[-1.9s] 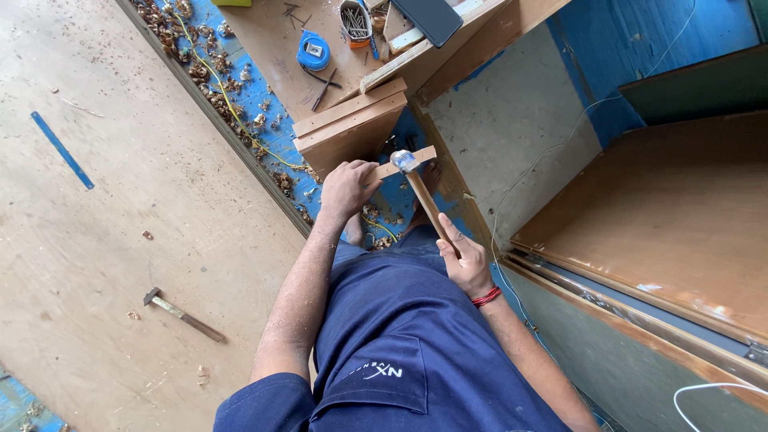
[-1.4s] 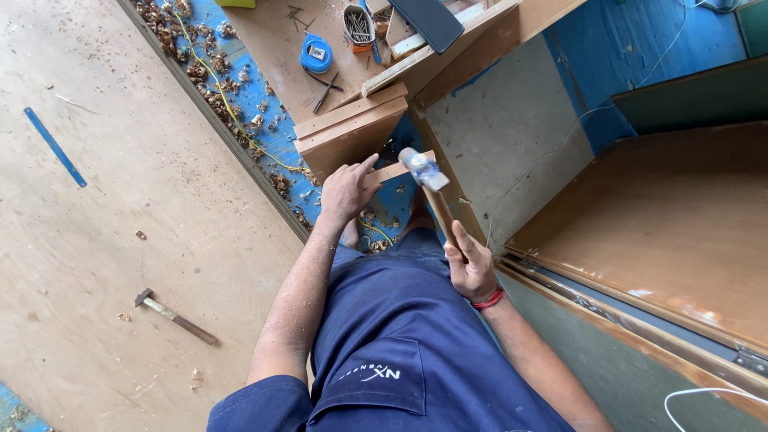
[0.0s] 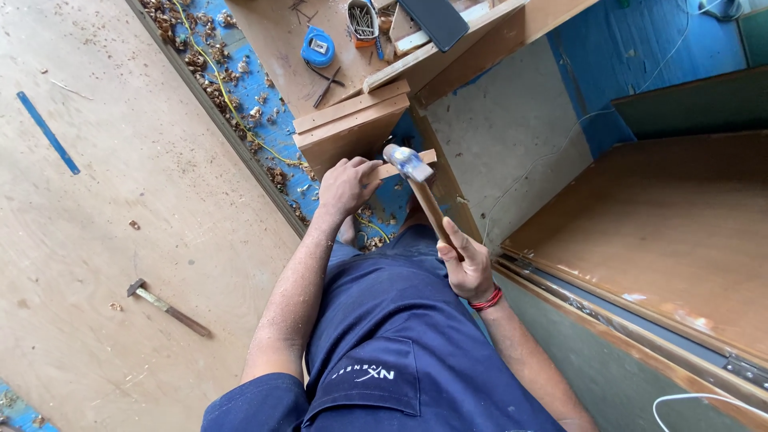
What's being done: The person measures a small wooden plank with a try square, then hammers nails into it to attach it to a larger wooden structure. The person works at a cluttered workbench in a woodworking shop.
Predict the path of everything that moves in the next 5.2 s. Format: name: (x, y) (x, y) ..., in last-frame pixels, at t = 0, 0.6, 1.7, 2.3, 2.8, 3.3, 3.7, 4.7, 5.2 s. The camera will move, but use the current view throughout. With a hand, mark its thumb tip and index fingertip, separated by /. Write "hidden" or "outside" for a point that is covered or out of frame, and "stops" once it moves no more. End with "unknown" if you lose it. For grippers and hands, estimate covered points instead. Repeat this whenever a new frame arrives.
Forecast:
hammer with light wooden handle: (426, 199) (452, 194) (428, 193) (429, 193) (434, 181) (430, 174) stops
single wooden board: (391, 169) (393, 165) (391, 168) (391, 164) (394, 146) (389, 136) (389, 136) (388, 148) (384, 149)
left hand: (380, 184)/(378, 164) (378, 183)/(377, 166) (376, 183)/(379, 163) (368, 184)/(366, 165) (347, 179)/(335, 166) (300, 12)/(295, 8) outside (338, 153)/(338, 147) (341, 160)/(345, 157)
right hand: (438, 246)/(445, 216) (450, 240)/(463, 212) (438, 235)/(443, 206) (442, 231)/(446, 203) (447, 218)/(451, 191) (446, 210)/(449, 182) (441, 215)/(445, 187) stops

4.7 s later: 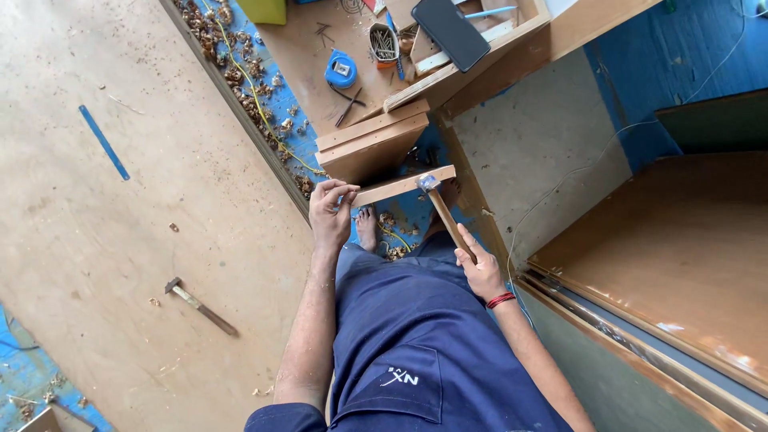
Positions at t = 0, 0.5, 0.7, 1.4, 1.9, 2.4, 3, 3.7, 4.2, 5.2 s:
hammer with light wooden handle: (444, 215) (441, 212) (440, 212) (417, 219) (391, 222) (419, 226) (392, 222) (400, 229) (404, 225) (391, 225)
left hand: (349, 191)/(349, 185) (352, 196)/(357, 194) (354, 197)/(358, 196) (355, 201)/(360, 199) (353, 204)/(355, 201) (350, 208)/(352, 195) (353, 212)/(352, 199) (353, 213)/(350, 199) (352, 212)/(348, 192) (354, 213)/(346, 199)
right hand: (455, 251)/(460, 224) (452, 251)/(457, 223) (451, 251)/(456, 223) (439, 262)/(441, 229) (420, 263)/(414, 236) (435, 267)/(435, 238) (421, 262)/(417, 230) (426, 265)/(419, 236) (425, 262)/(423, 233) (420, 263)/(418, 234)

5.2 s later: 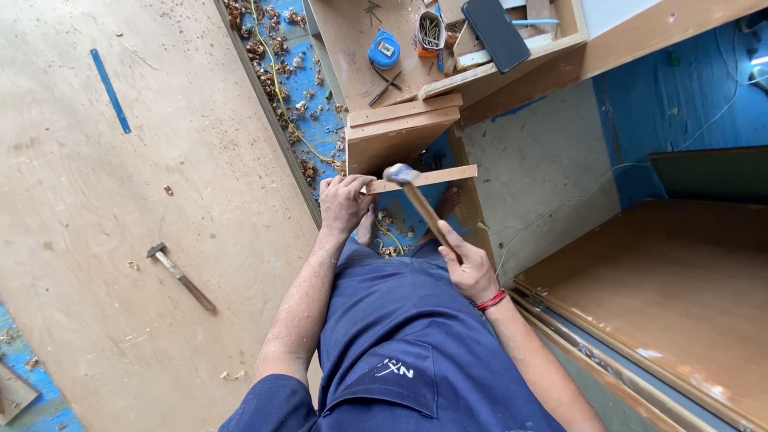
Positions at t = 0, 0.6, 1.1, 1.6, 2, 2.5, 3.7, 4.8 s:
hammer with light wooden handle: (422, 208) (417, 205) (412, 207) (434, 214) (451, 203) (422, 203) (481, 183) (493, 117)
single wooden board: (418, 179) (417, 179) (415, 179) (412, 179) (409, 182) (411, 180) (419, 184) (438, 189)
left hand: (377, 194)/(372, 179) (377, 193)/(372, 179) (375, 193)/(371, 179) (372, 192)/(373, 175) (372, 197)/(373, 182) (375, 196)/(371, 183) (383, 211)/(385, 200) (461, 207)/(461, 193)
right hand: (443, 250)/(449, 220) (439, 247)/(442, 218) (440, 249)/(443, 222) (450, 250)/(459, 227) (452, 246)/(463, 219) (442, 247)/(444, 217) (488, 222)/(492, 202) (511, 155)/(505, 136)

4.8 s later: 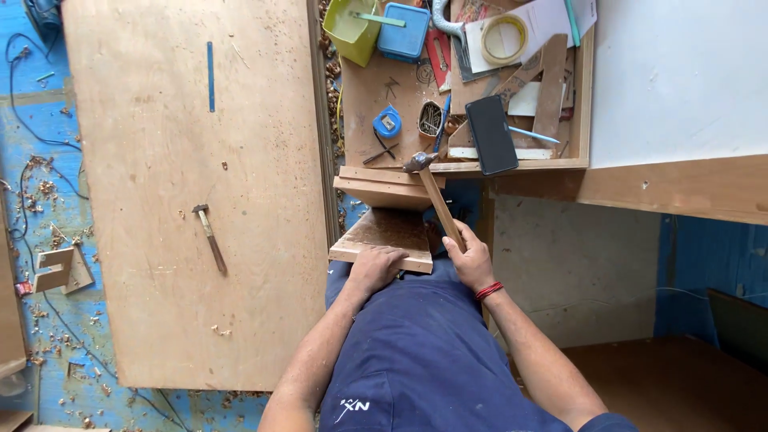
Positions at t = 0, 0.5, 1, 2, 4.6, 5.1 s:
hammer with light wooden handle: (437, 199) (465, 188) (438, 131) (406, 93) stops
single wooden board: (384, 242) (391, 248) (375, 242) (386, 225) (372, 211) (365, 233)
left hand: (399, 266)/(405, 254) (351, 260)/(355, 246) (333, 246)/(334, 231) (354, 227)/(367, 213) (338, 217)/(346, 201) (350, 241)/(356, 223)
right hand: (446, 238)/(451, 219) (450, 207)/(453, 199) (427, 140)/(431, 140) (269, 377)/(291, 377) unknown

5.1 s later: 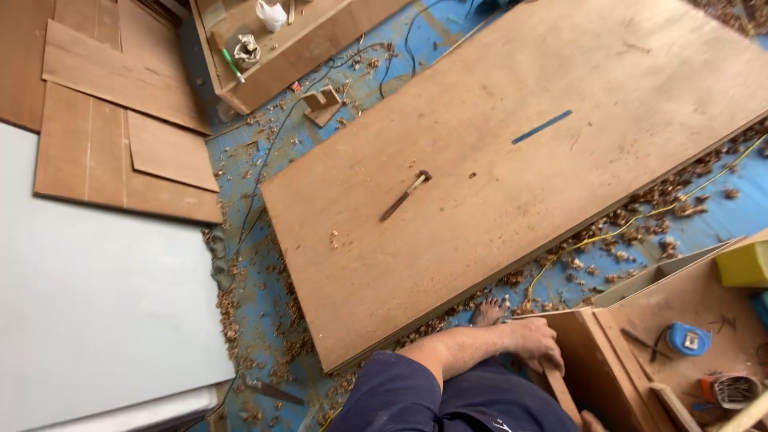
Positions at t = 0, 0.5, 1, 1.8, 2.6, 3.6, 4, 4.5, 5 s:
single wooden board: (556, 384) (583, 377) (618, 362) (666, 398) stops
left hand: (538, 373)/(561, 372) (556, 337)/(571, 329) (540, 386)/(538, 376) (545, 422)/(533, 416) (553, 408)/(534, 400) (610, 405)/(603, 398) (657, 398)/(662, 398) outside outside
right hand: (563, 407)/(577, 389) (602, 412)/(616, 402) (636, 411)/(650, 397) outside outside outside outside outside outside

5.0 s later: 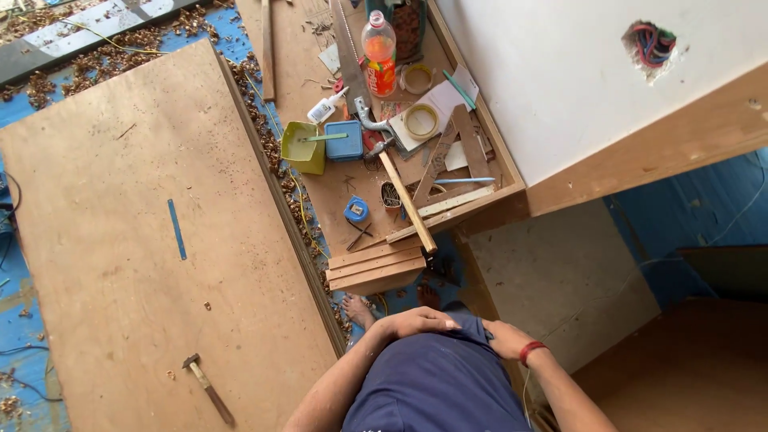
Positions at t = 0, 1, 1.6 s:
single wooden board: (378, 277) (378, 292) (385, 328)
pair of wooden boards: (374, 258) (373, 276) (379, 304)
left hand: (451, 325)/(459, 330) (339, 292)/(324, 277) (333, 325)/(329, 311)
right hand: (485, 336)/(470, 318) (421, 245)/(416, 251) (424, 278)/(425, 285)

